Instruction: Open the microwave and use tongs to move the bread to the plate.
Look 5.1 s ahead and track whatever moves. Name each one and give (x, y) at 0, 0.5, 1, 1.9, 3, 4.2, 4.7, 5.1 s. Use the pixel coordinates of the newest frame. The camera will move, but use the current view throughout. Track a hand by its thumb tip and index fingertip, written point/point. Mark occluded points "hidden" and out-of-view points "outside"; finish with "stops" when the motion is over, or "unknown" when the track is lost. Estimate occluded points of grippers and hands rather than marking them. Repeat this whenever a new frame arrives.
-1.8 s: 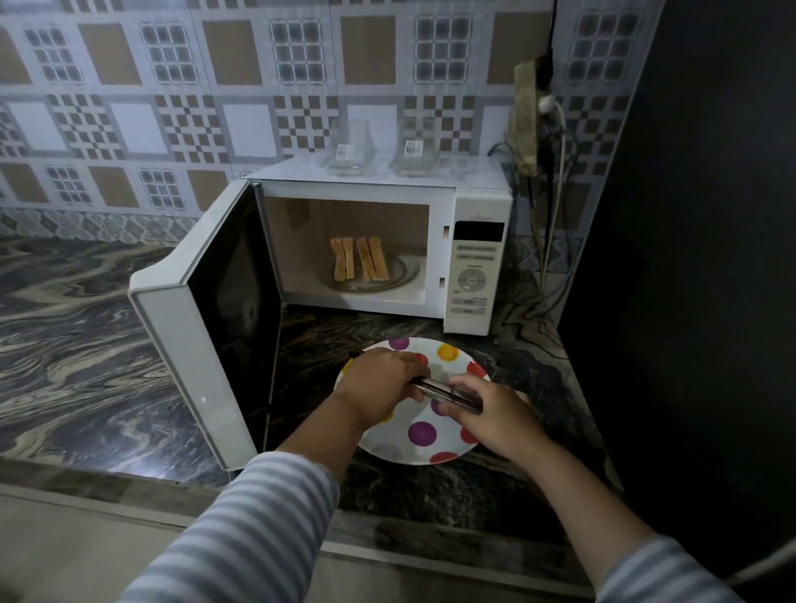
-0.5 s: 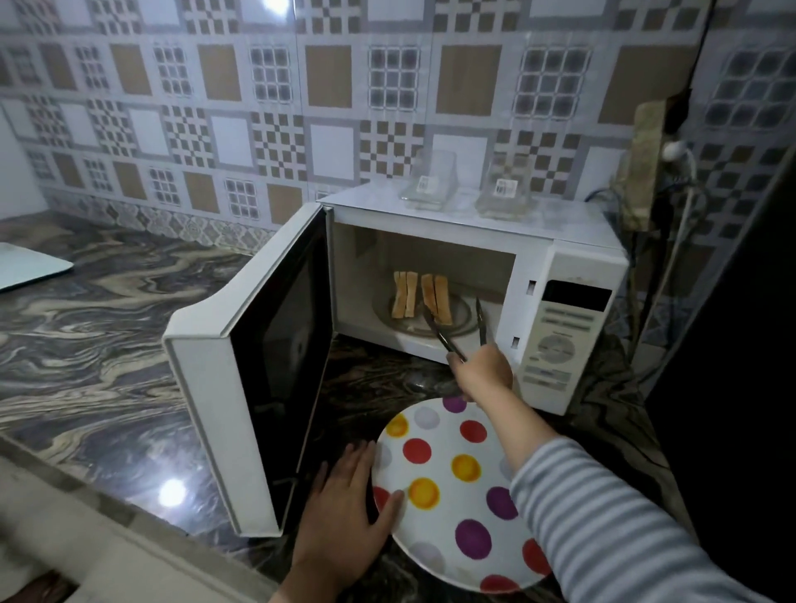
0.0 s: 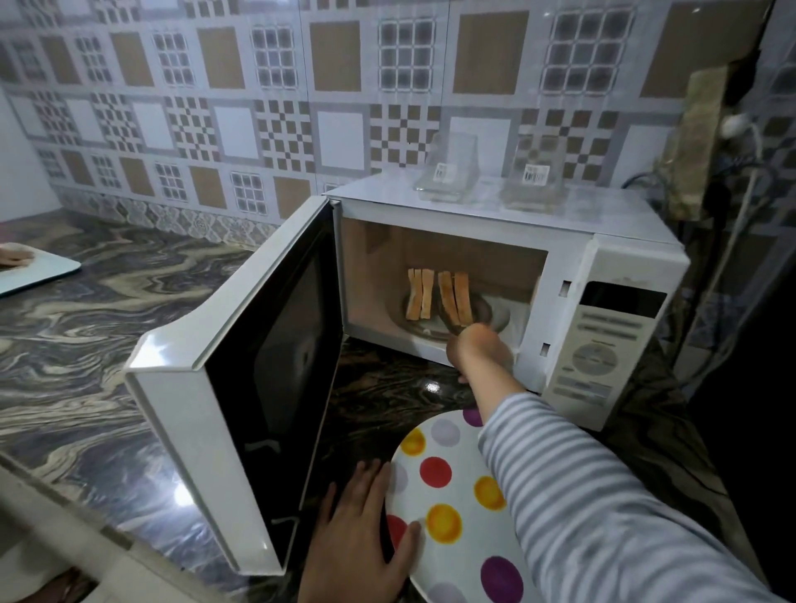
metal tongs: (460, 327) (480, 334) (540, 504) (537, 474) (440, 315) (516, 587) outside (620, 569)
stack of bread slices: (455, 297) (479, 302) (515, 441) (563, 544) stops
stack of bread slices: (419, 293) (419, 293) (419, 293) (419, 293) (423, 295) outside outside outside
left hand: (422, 517)/(392, 442) (387, 519)/(392, 465) (405, 525)/(369, 452) (447, 601)/(408, 485) (439, 573)/(411, 496) (430, 570)/(397, 473) (430, 575)/(397, 474) (495, 583)/(458, 458)
right hand: (465, 341)/(471, 345) (480, 347)/(490, 360) (551, 555)/(551, 533) (538, 545)/(554, 501) (443, 324)/(452, 330) outside/(554, 595) outside outside

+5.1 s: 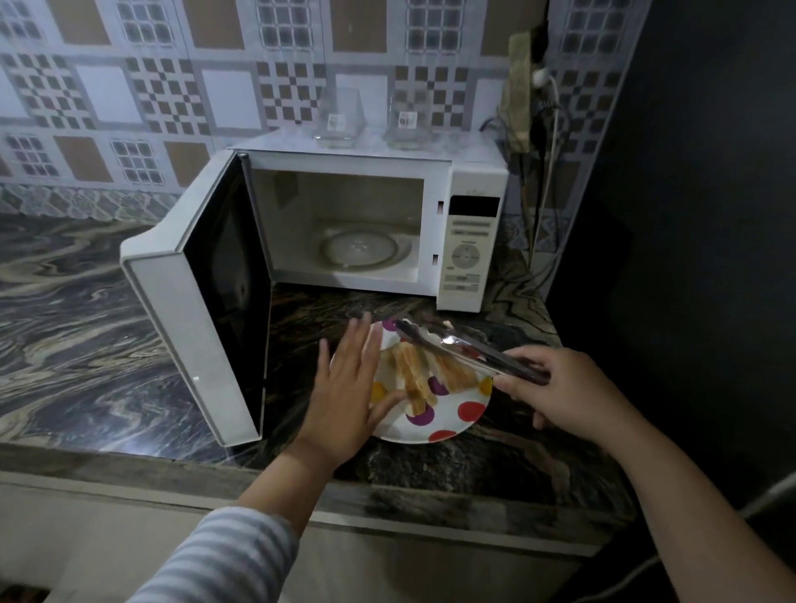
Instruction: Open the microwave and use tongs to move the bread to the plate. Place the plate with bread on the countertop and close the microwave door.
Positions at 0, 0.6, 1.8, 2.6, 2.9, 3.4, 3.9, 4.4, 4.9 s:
metal tongs: (475, 353) (473, 360) (442, 354) (442, 350) (433, 339) (377, 396) (373, 406) (373, 406) (379, 414)
stack of bread slices: (409, 374) (409, 374) (409, 374) (409, 374) (409, 374) (409, 374) (409, 374) (409, 374) (376, 387)
left hand: (408, 384)/(376, 325) (445, 356)/(457, 331) (455, 370)/(455, 330) (428, 362)/(429, 320) (369, 359)/(333, 322) (348, 401)/(324, 367) (339, 395)/(330, 364) (349, 383)/(344, 356) (351, 386)/(351, 363)
right hand: (491, 377)/(489, 362) (505, 401)/(506, 325) (466, 361)/(468, 342) (467, 356)/(469, 341) (460, 355)/(466, 339) (391, 416)/(403, 401) (474, 359)/(478, 342) (470, 375)/(469, 353) (485, 392)/(498, 359)

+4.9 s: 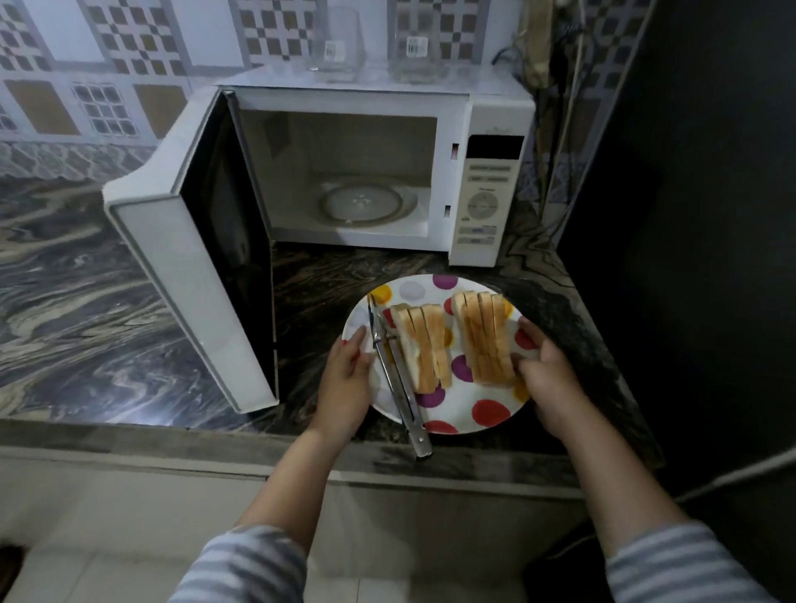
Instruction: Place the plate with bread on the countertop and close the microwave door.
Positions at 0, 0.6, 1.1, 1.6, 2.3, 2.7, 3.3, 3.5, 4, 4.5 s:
metal tongs: (398, 377) outside outside outside outside outside outside outside outside hidden
stack of bread slices: (483, 337) outside outside outside (108, 292) (141, 272) stops
stack of bread slices: (422, 348) outside outside outside (41, 304) (93, 279) stops
white polka-dot plate: (437, 353) outside outside outside (75, 311) (131, 295) (127, 286) stops
white microwave door with dark window: (218, 236) (218, 236) (218, 236) (218, 236) (218, 236) (218, 236) (218, 236) (218, 236) (209, 239) (283, 213)
left hand: (369, 349)/(367, 325) outside/(275, 564) outside outside outside (67, 287)/(73, 273) (51, 283)/(66, 265) (59, 258)/(66, 230) (142, 126)/(172, 89) (265, 131)/(280, 94)
right hand: (509, 350)/(520, 316) (518, 593)/(526, 493) outside outside (138, 302)/(159, 270) (181, 292)/(201, 265) (169, 283)/(185, 265) (144, 278)/(156, 249) (128, 185)/(134, 107) (300, 139)/(328, 84)

